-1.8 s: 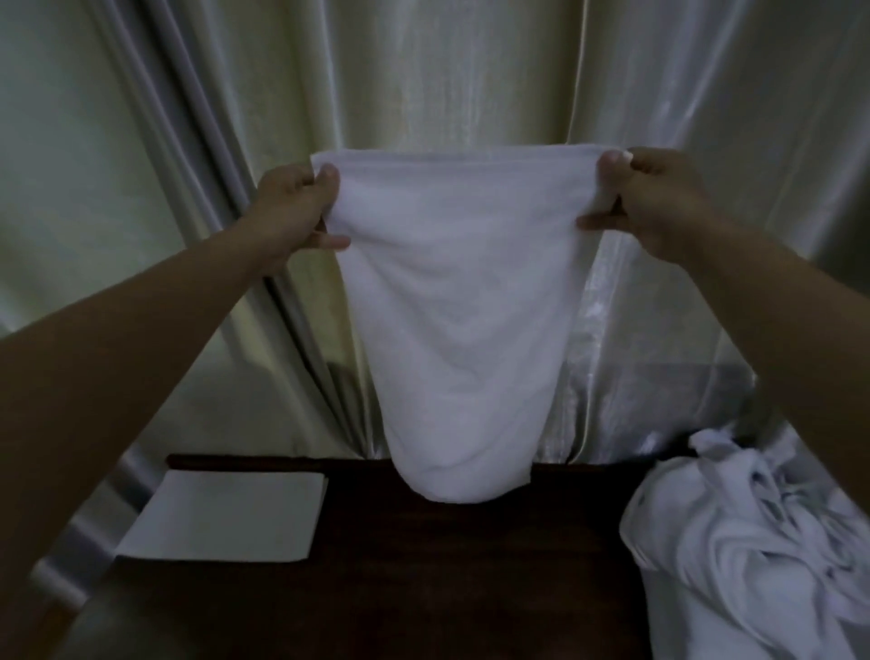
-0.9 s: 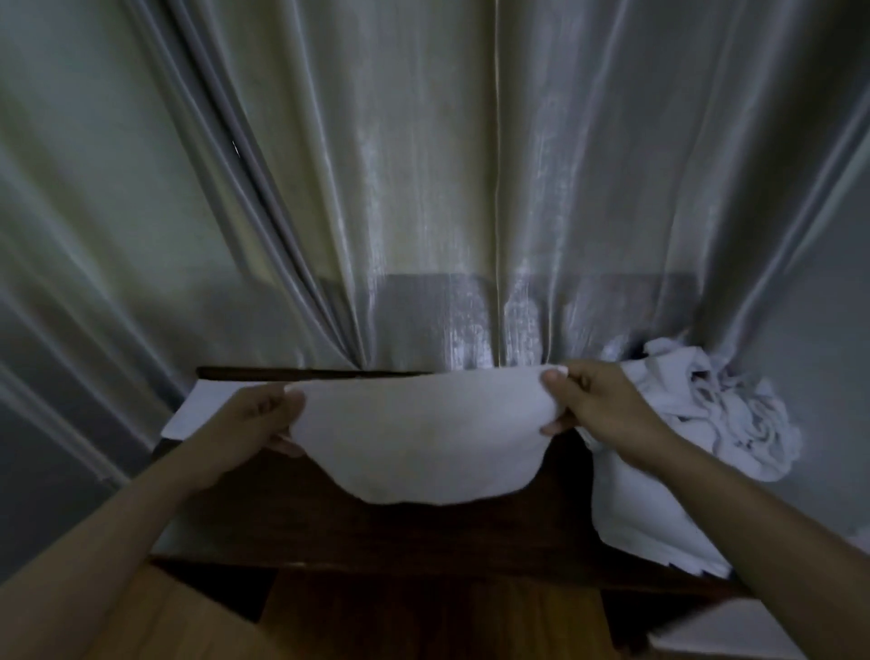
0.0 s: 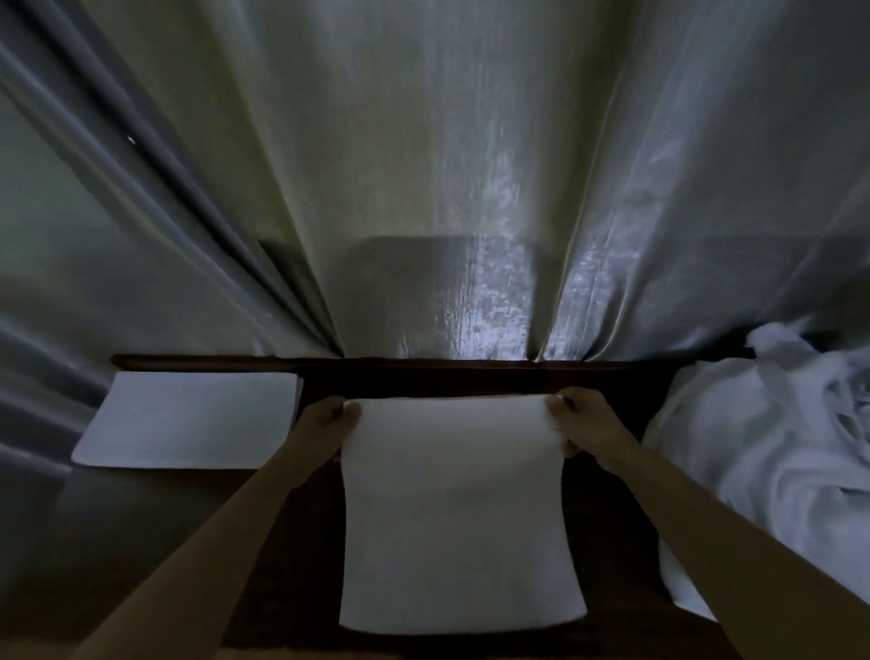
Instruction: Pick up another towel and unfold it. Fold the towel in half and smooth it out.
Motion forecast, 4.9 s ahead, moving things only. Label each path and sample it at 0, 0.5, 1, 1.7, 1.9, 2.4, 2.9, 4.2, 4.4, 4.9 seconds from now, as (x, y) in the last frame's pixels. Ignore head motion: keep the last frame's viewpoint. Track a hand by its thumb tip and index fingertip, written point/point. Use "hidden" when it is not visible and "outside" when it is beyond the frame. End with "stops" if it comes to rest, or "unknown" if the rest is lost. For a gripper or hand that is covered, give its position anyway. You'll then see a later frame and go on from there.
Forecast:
white towel: (457, 510) (455, 499) (457, 498) (465, 495) (462, 504) (450, 461) (460, 395) (460, 535) (457, 513) (456, 510)
left hand: (356, 406)/(360, 420) (376, 405)/(363, 418) (375, 407)/(370, 420) (322, 443)/(320, 426) (300, 456)/(296, 424) (288, 397)/(284, 390) (291, 388)/(289, 377) (347, 503)/(350, 497) (355, 465)/(356, 461) (426, 494)/(419, 455)
right hand: (549, 397)/(549, 418) (518, 400)/(529, 414) (522, 399)/(524, 407) (607, 415)/(617, 417) (630, 416)/(634, 386) (603, 369)/(601, 373) (629, 367)/(622, 349) (569, 495)/(565, 498) (552, 458)/(548, 461) (491, 487)/(492, 460)

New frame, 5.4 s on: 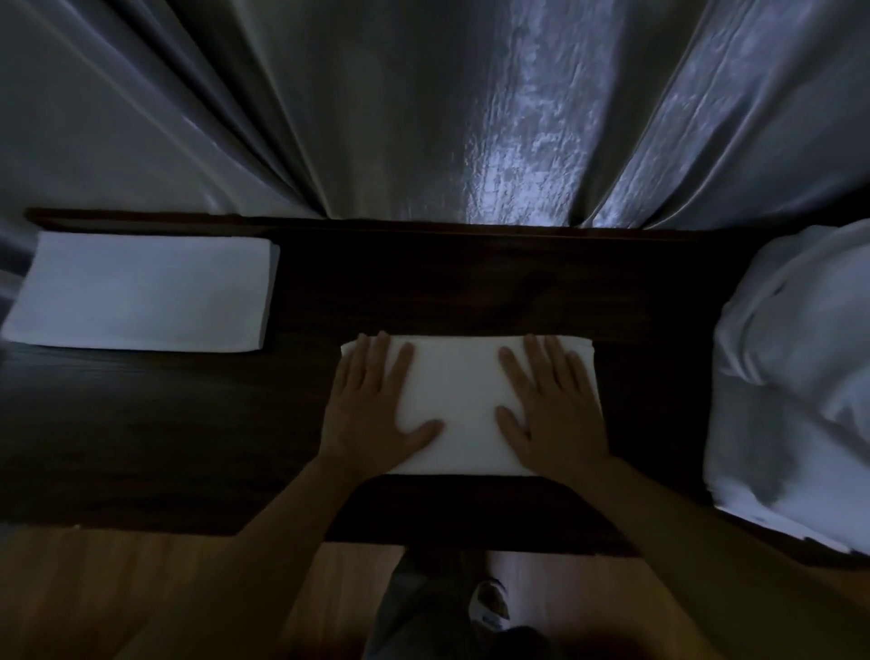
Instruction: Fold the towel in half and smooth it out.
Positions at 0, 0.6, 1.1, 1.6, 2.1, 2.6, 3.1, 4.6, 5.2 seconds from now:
white towel: (462, 406) (470, 396) (471, 400) (467, 389) (416, 291) (303, 255) (221, 243) (272, 316) (275, 323)
left hand: (439, 421)/(403, 344) (470, 413)/(444, 350) (376, 362)/(371, 322) (368, 364)/(363, 344) (238, 385)/(225, 381) outside outside (81, 271)/(71, 244) (112, 301)/(98, 235)
right hand: (499, 407)/(510, 350) (467, 400)/(470, 351) (546, 363)/(554, 334) (570, 356)/(572, 345) (613, 346)/(607, 340) (407, 263)/(408, 256) (171, 232)/(188, 223) (161, 283)/(175, 249) (155, 316)/(170, 253)

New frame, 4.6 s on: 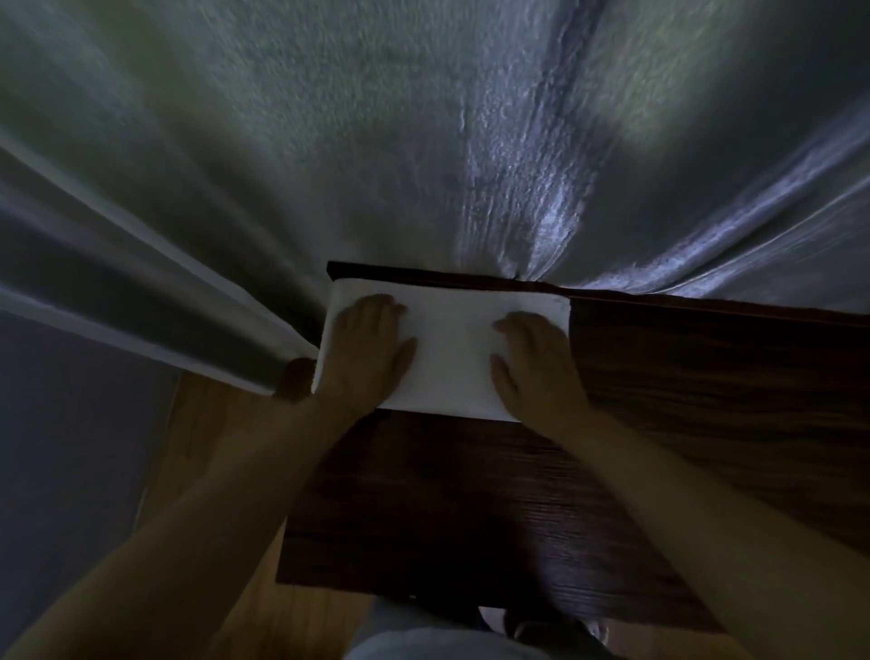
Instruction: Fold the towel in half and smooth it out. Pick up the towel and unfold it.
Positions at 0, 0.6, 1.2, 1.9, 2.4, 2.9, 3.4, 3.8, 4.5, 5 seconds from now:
white towel: (446, 350) (446, 356) (441, 354) (411, 292) stops
left hand: (412, 339)/(394, 307) (433, 368)/(408, 296) (433, 363)/(404, 289) (771, 350)/(734, 329) outside outside outside outside outside outside
right hand: (495, 356)/(502, 320) (470, 384)/(477, 317) (476, 387)/(483, 318) (795, 393)/(790, 367) outside outside outside outside unknown

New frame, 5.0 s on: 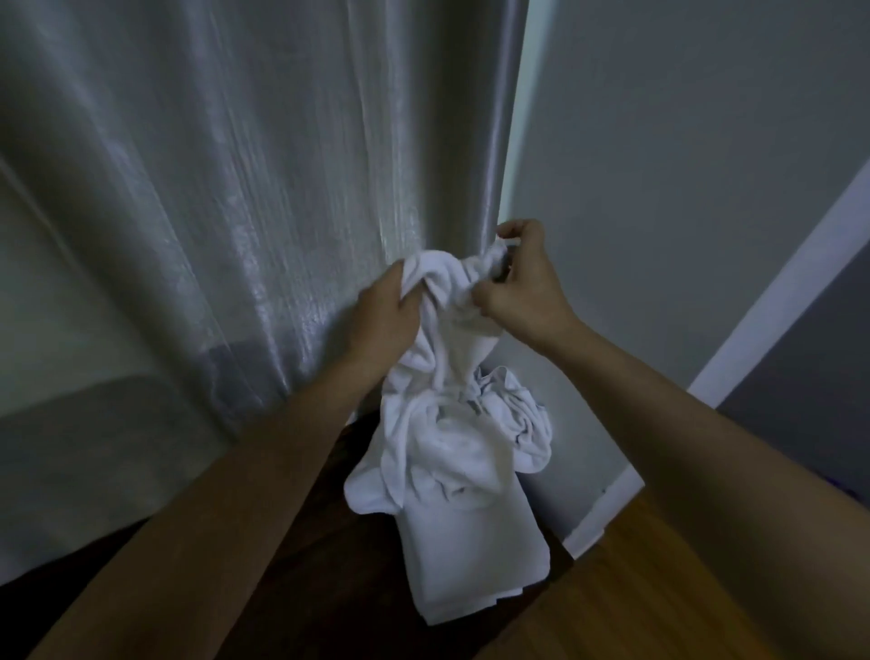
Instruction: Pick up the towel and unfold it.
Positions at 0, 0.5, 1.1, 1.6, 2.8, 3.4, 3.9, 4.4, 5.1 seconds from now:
white towel: (442, 333) (467, 271) (428, 252) (439, 229) (242, 211) outside outside outside outside
crumpled white towel: (428, 463) (428, 463) (410, 496) (494, 416) (423, 433) stops
left hand: (414, 281)/(418, 271) (445, 383)/(412, 332) (373, 480)/(374, 473) (475, 378)/(476, 372) outside outside unknown
right hand: (482, 283)/(499, 235) (475, 250)/(482, 242) (430, 229)/(440, 231) (434, 195)/(446, 199) (175, 40)/(226, 86) (108, 135)/outside outside outside outside

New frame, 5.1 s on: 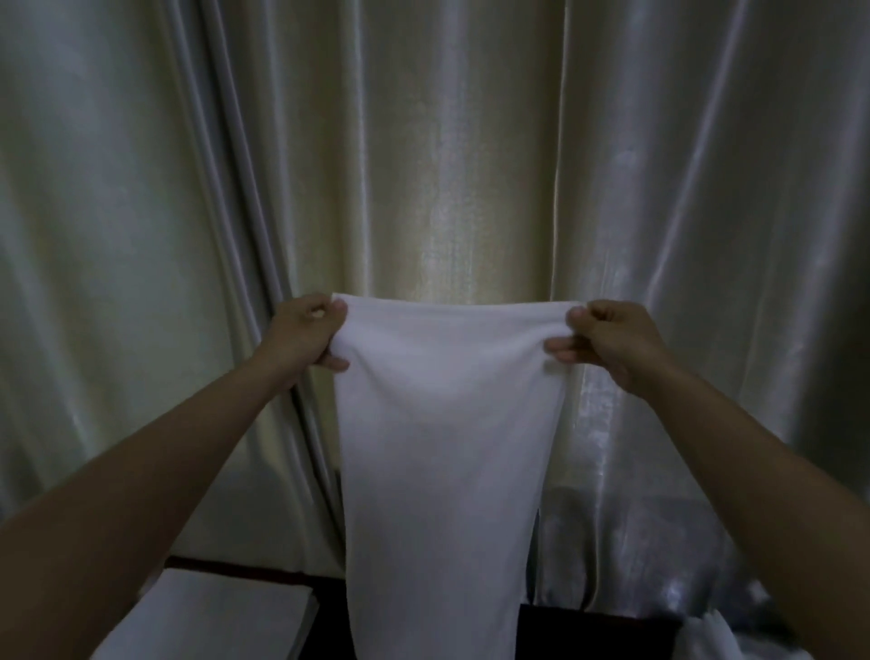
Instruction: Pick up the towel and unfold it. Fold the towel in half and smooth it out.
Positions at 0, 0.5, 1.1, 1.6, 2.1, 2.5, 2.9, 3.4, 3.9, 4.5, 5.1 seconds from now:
white towel: (446, 463) (461, 457) outside outside outside outside outside outside (431, 600) (431, 613) (428, 561)
left hand: (346, 299)/(347, 315) (327, 344)/(325, 366) outside outside (386, 644)/outside (395, 636)/(391, 655) (390, 628)/(389, 632) (356, 608)/(355, 608) (335, 542)/(329, 541) (339, 534)/(337, 530) (342, 512)/(346, 506)
right hand: (572, 312)/(563, 323) (617, 339)/(599, 353) outside outside outside outside outside (543, 644)/(542, 645) (557, 565)/(559, 558) (543, 548)/(543, 548) (534, 534)/(533, 526)

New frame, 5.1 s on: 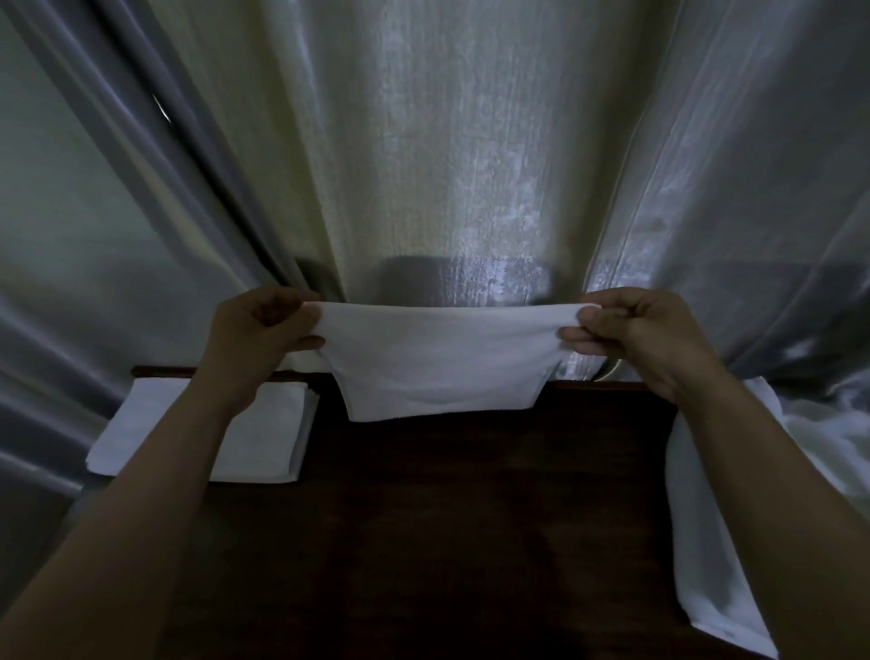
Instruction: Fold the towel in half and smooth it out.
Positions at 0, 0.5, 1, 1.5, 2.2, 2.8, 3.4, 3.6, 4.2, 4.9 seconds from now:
white towel: (440, 358) (451, 373) (445, 444) (438, 562) (442, 498) (441, 494) (441, 493) (440, 493) (442, 494) (337, 486)
left hand: (313, 309)/(317, 301) (326, 311)/(327, 297) (312, 450)/(323, 444) (304, 659)/(319, 651) (351, 447)/(347, 431) (353, 438)/(343, 430) (426, 503)/(413, 449) (399, 479)/(380, 436) (367, 450)/(366, 439) (199, 473)/(194, 470)
right hand: (579, 317)/(577, 308) (574, 314)/(580, 300) (589, 449)/(581, 434) outside (532, 457)/(530, 450) (530, 454)/(527, 448) (453, 500)/(460, 455) (487, 485)/(498, 442) (519, 461)/(522, 453) (457, 460)/(453, 452)

